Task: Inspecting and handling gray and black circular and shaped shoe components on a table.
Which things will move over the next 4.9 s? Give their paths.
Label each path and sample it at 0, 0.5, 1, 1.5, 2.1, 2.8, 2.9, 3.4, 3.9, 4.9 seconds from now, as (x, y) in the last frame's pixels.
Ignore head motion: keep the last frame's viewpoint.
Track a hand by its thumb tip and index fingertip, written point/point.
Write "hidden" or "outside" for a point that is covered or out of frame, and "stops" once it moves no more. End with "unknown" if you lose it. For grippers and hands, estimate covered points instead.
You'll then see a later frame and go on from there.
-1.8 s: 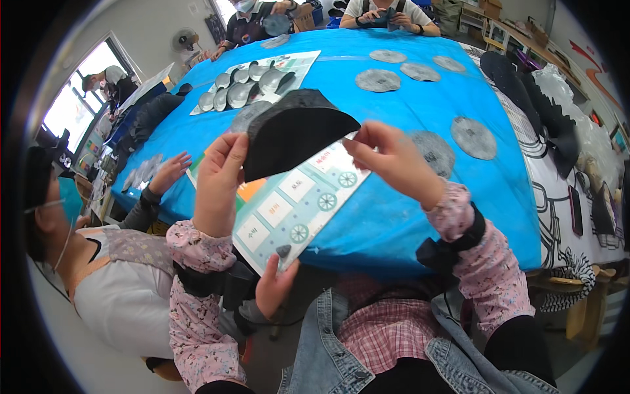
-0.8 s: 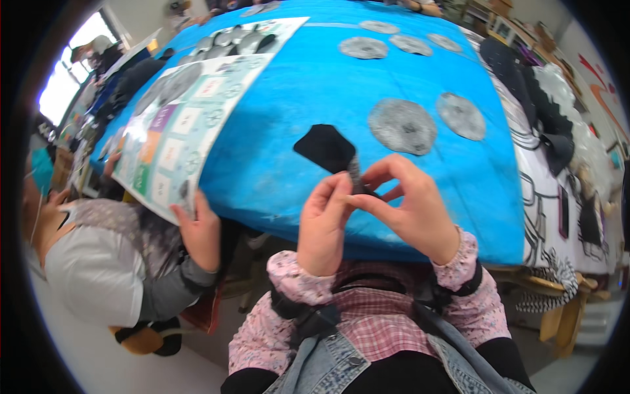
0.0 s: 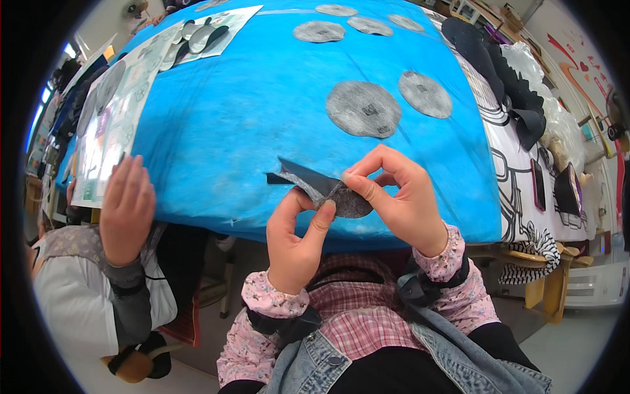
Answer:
flexible gray and black round fabric piece: (323, 190) (346, 186) (368, 159) (364, 172) (372, 203) (365, 198) (358, 196) (355, 198) (374, 230) (341, 144)
left hand: (331, 201)/(326, 204) (347, 217)/(337, 184) (301, 221)/(317, 158) (349, 168)/(332, 184) (360, 231)/(349, 225) (300, 218)/(330, 170) (283, 222)/(336, 173) (338, 185)/(333, 185) (306, 235)/(306, 227) (271, 114)/(291, 114)
right hand: (349, 179)/(356, 178) (381, 165)/(387, 164) (406, 163)/(413, 154) (411, 144)/(395, 145) (394, 241)/(406, 215) (417, 176)/(410, 174) (416, 172)/(397, 161) (391, 178)/(375, 159) (459, 217)/(464, 213) (372, 79)/(367, 87)

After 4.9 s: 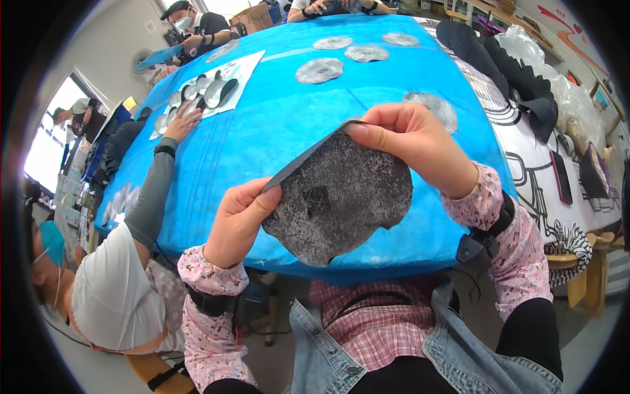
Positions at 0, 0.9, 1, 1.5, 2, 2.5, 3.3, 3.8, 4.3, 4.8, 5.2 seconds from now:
flexible gray and black round fabric piece: (338, 197) (327, 151) (348, 147) (325, 177) (336, 212) (302, 143) (324, 172) (301, 163) (342, 172) (323, 180) (318, 189)
left hand: (274, 182)/(294, 174) (243, 175)/(261, 139) (236, 187)/(234, 135) (311, 172)/(311, 157) (286, 192)/(284, 187) (278, 138)/(281, 138) (250, 180)/(270, 174) (302, 198)/(312, 183) (226, 184)/(215, 148) (266, 150)/(278, 145) (249, 170)/(269, 155)
right hand: (351, 135)/(352, 140) (377, 124)/(370, 131) (381, 120)/(378, 127) (345, 159)/(355, 145) (380, 148)/(377, 154) (299, 207)/(326, 123) (376, 152)/(381, 151) (333, 129)/(343, 134) (351, 152)/(370, 148) (370, 163)/(354, 158) (363, 182)/(355, 170)

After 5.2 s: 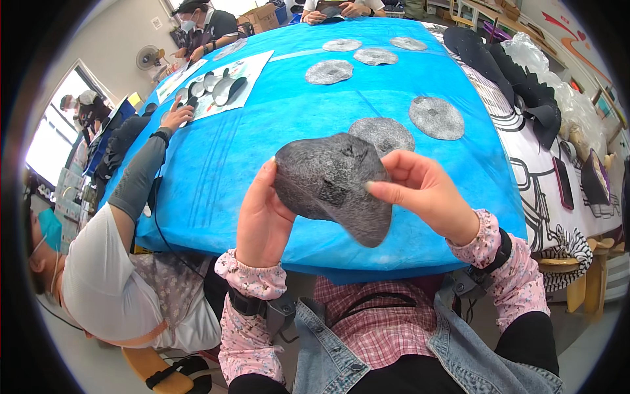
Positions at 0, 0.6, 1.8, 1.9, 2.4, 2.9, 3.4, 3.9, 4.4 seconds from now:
flexible gray and black round fabric piece: (335, 185) (356, 188) (442, 153) (476, 149) (482, 157) (485, 159) (478, 155) (463, 161) (464, 154)
curved black heel piece with gray lining: (228, 91) (228, 91) (228, 91) (228, 91) (228, 91) (236, 83) (261, 136) (280, 155) (286, 161)
left hand: (264, 164)/(285, 150) (323, 185)/(313, 152) (280, 155)/(269, 128) (257, 139)/(245, 123) (233, 102)/(199, 100) (235, 98)/(212, 101) (240, 180)/(229, 131) (254, 143)/(254, 143) (293, 165)/(281, 151)
right hand: (381, 179)/(372, 167) (362, 182)/(364, 143) (464, 139)/(461, 133) (497, 138)/(487, 128) (504, 148)/(498, 145) (504, 150)/(500, 148) (499, 144)/(495, 143) (483, 145)/(481, 146) (487, 143)/(485, 142)

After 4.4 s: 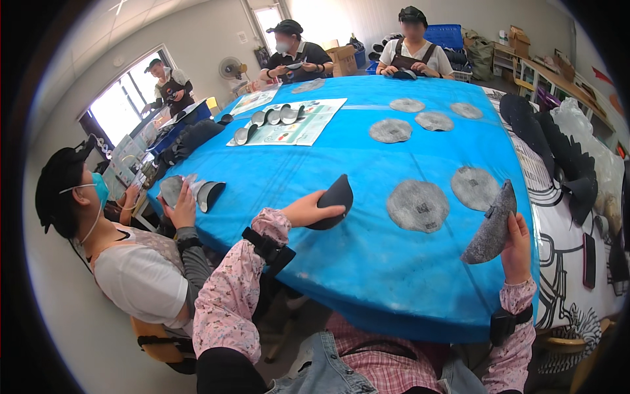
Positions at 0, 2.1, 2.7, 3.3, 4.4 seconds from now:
flexible gray and black round fabric piece: (491, 226) (484, 214) (483, 215) (484, 215) hidden
curved black heel piece with gray lining: (333, 203) (367, 174) (365, 176) (370, 184) (336, 189)
left hand: (341, 207)/(334, 193) (345, 155)/(375, 159) (341, 156)/(372, 159) (345, 156)/(374, 164) (261, 367)/(288, 362)
right hand: (514, 216)/(513, 215) (505, 199)/(496, 194) stops

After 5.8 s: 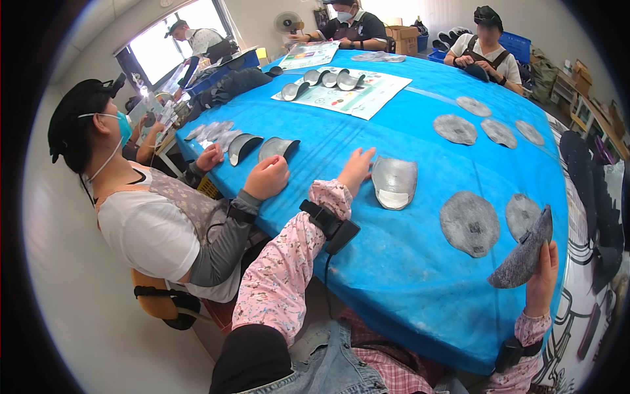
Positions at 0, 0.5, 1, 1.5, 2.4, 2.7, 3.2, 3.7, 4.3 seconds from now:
flexible gray and black round fabric piece: (523, 251) (523, 253) (527, 253) (524, 268) (532, 258) stops
curved black heel piece with gray lining: (394, 183) (408, 182) (438, 184) (427, 142) (391, 151) (386, 141) (382, 142) stops
left hand: (371, 144)/(362, 147) (396, 146)/(406, 152) (411, 151)/(424, 164) (407, 127)/(434, 133) (398, 133)/(443, 144) (388, 129)/(429, 138) (385, 131)/(425, 137) (383, 133)/(426, 135) (380, 135)/(424, 135)
right hand: (546, 245)/(544, 241) (545, 248)/(543, 243) (546, 244)/(542, 234) (549, 261)/(542, 244) (552, 255)/(548, 241) stops

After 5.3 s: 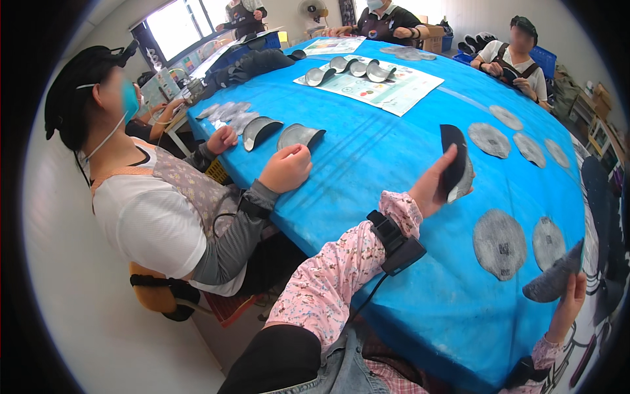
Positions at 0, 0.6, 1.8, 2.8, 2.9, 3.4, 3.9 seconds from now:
flexible gray and black round fabric piece: (555, 275) (559, 274) (574, 313) (578, 321) stops
curved black heel piece with gray lining: (456, 164) (498, 260) (554, 359) (555, 363) stops
left hand: (450, 146)/(468, 156) (490, 259)/(511, 235) (530, 385)/(582, 308) (530, 390)/(582, 311) unknown
right hand: (571, 276)/(571, 270) (574, 272)/(574, 267) (565, 325)/(565, 322) (566, 336)/(566, 331) (566, 334)/(567, 330) (566, 344)/(568, 339) (567, 336)/(564, 334)

